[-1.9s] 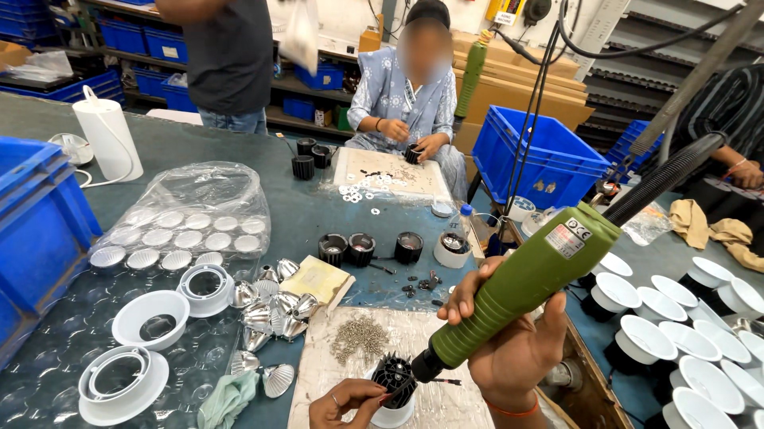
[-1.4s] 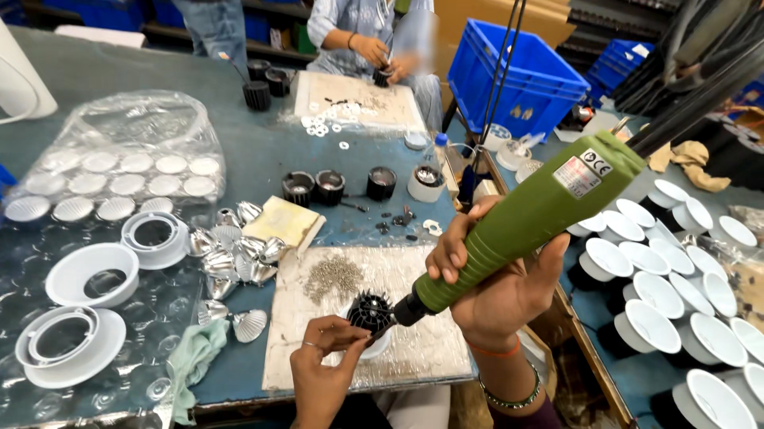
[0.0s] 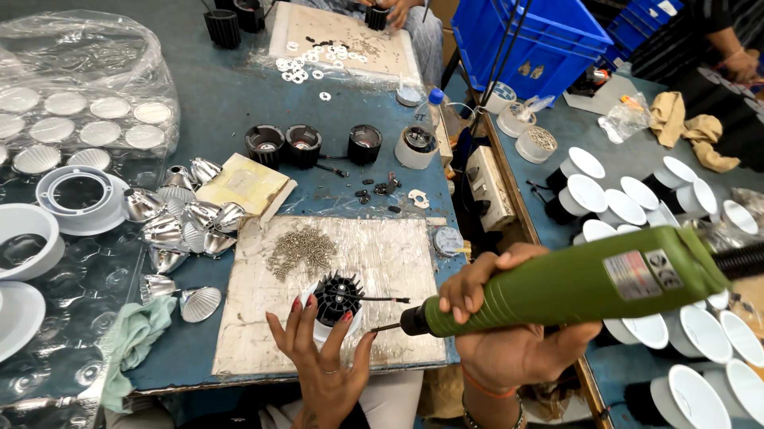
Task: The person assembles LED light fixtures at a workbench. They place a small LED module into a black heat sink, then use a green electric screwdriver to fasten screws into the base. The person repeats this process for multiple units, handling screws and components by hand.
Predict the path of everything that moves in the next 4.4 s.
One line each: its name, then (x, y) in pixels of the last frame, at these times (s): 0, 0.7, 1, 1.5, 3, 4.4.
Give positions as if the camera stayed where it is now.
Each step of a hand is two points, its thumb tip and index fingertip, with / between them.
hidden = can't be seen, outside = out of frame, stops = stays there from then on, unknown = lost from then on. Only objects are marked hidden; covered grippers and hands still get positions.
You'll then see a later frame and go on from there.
green electric screwdriver: (567, 288) (535, 274) (524, 267) (502, 265) (452, 258) (541, 257)
left hand: (369, 337)/(348, 317) (367, 318)/(347, 296) (366, 317)/(347, 294) (366, 313)/(357, 288) (365, 318)/(357, 287) (354, 324)/(358, 289)
right hand: (605, 331)/(503, 264) (560, 310)/(477, 255) (551, 301)/(469, 253) (526, 300)/(453, 250) (483, 293)/(409, 253) (575, 297)/(478, 251)

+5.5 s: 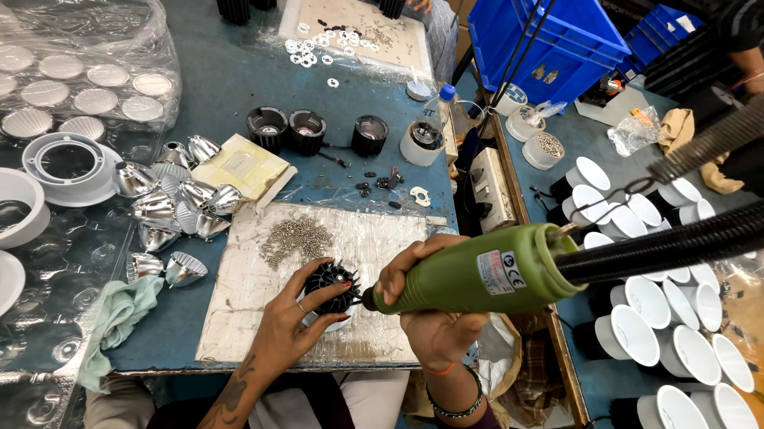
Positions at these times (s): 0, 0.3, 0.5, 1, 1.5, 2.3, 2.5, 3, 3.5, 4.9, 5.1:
green electric screwdriver: (472, 274) (459, 269) (442, 276) (426, 256) (430, 259) (573, 295) (557, 293) (546, 294) (535, 289) (507, 286) (503, 287)
small silver screw: hidden hidden hidden hidden hidden hidden hidden (277, 266) (313, 329) (326, 334) (326, 334)
left hand: (343, 318)/(344, 284) (342, 317)/(344, 285) (343, 317)/(344, 285) (344, 319)/(345, 286) (342, 319)/(344, 286) (310, 326)/(300, 265) (271, 282)/(267, 268) (274, 270)/(269, 266) (306, 324)/(288, 305) (328, 337)/(314, 312) (328, 337)/(313, 311)
right hand: (486, 318)/(424, 255) (473, 318)/(414, 253) (459, 318)/(399, 257) (444, 294)/(381, 251) (450, 298)/(385, 253) (622, 331)/(514, 288) (598, 332)/(499, 281) (586, 332)/(485, 283) (583, 334)/(474, 275) (545, 332)/(452, 273) (544, 333)/(452, 273)

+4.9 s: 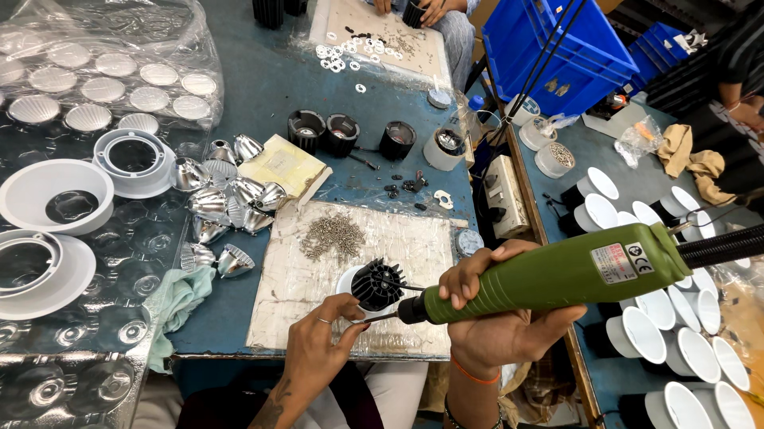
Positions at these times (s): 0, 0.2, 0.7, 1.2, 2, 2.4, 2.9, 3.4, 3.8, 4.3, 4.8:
green electric screwdriver: (549, 276) (545, 278) (563, 280) (587, 295) (581, 299) (577, 302) (577, 301) (562, 296) (557, 295) (557, 297) (518, 312)
left hand: (363, 325)/(351, 301) (363, 324)/(350, 300) (363, 327)/(345, 271) (377, 322)/(355, 239) (364, 321)/(339, 276) (354, 328)/(347, 317) (347, 326)/(344, 319) (350, 336)/(336, 318) (352, 337)/(343, 321) (362, 321)/(344, 303) (368, 306)/(331, 268)
right hand: (585, 316)/(496, 265) (584, 317)/(496, 265) (600, 320)/(508, 270) (632, 336)/(537, 282) (611, 332)/(526, 283) (609, 332)/(523, 286) (606, 334)/(518, 286) (591, 331)/(502, 276) (585, 332)/(497, 276) (578, 336)/(494, 269) (518, 351)/(463, 271)

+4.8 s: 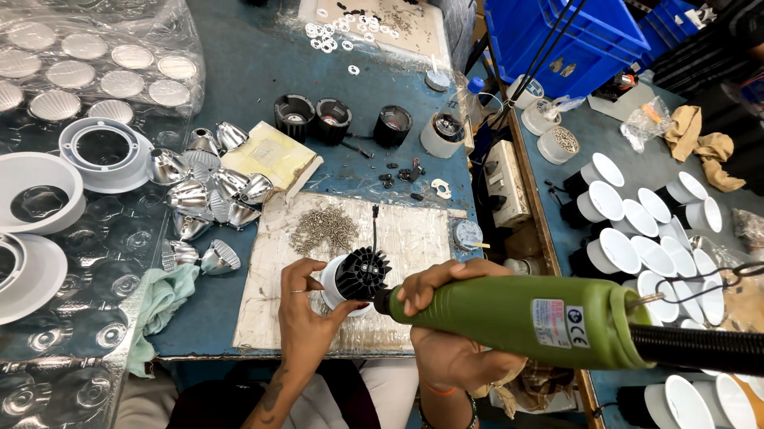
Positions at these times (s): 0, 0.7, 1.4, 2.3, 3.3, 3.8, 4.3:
green electric screwdriver: (519, 313) (475, 282) (408, 234) (607, 259) (616, 188) stops
black finned heat sink with white trim: (358, 278) (362, 283) (324, 279) (343, 285) (269, 303) (458, 360) (509, 384)
left hand: (362, 302)/(322, 263) (371, 317)/(364, 255) (348, 294)/(344, 246) (357, 305)/(339, 259) (295, 286)/(294, 274) unknown
right hand: (520, 364)/(461, 272) (482, 324)/(430, 254) (418, 253)/(385, 221) (637, 317)/(530, 244) (318, 378)/(325, 314) (464, 395)/(478, 331) (494, 404)/(525, 345)

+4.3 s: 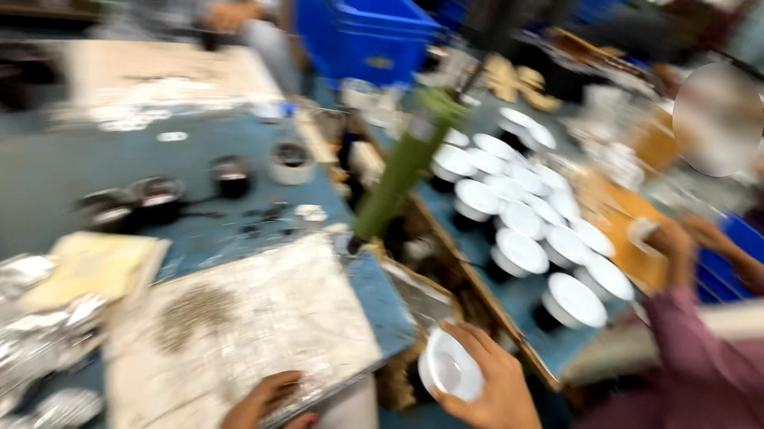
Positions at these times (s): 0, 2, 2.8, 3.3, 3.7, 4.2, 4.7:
black finned heat sink with white trim: (446, 367) (641, 233) hidden hidden hidden hidden hidden
black heat sink with LED module: (107, 211) hidden (128, 205) (114, 171) (203, 338) (192, 406) (221, 392)
chrome reflector cone: (34, 416) (34, 416) (34, 416) (34, 416) (34, 416) (34, 416) outside
left hand: (308, 410)/(296, 376) (277, 375)/(275, 357) (147, 212)/(107, 171) (132, 193)/(101, 136) (252, 358)/(225, 274) outside/(237, 344) outside/(43, 399)
right hand: (437, 394)/(443, 325) (638, 218)/(649, 231) (259, 373)/(260, 364) (270, 356)/(272, 353) (310, 333)/(307, 316) (315, 334)/(306, 328) (306, 332)/(298, 328)

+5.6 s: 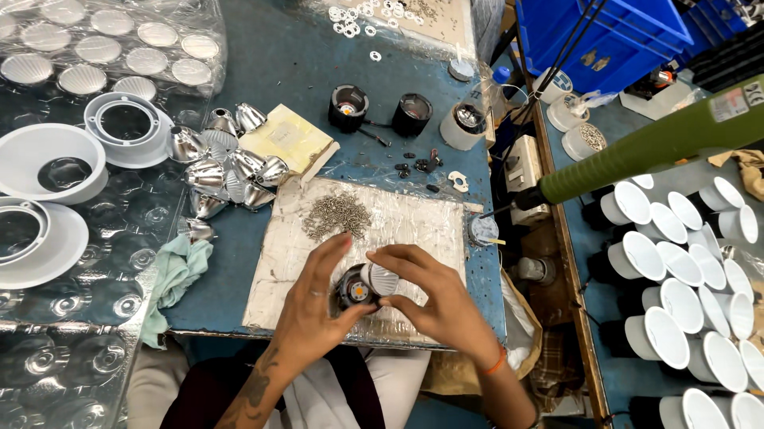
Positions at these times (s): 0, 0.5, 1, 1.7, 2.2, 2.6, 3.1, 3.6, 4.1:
chrome reflector cone: (380, 280) (367, 291) stops
left hand: (371, 311)/(347, 242) (374, 326)/(352, 250) (364, 326)/(358, 253) stops
right hand: (383, 306)/(369, 257) (379, 315)/(355, 276) (383, 316)/(354, 285) (384, 313)/(354, 280) (372, 315)/(358, 270) (374, 318)/(360, 268) (386, 311)/(357, 276) stops

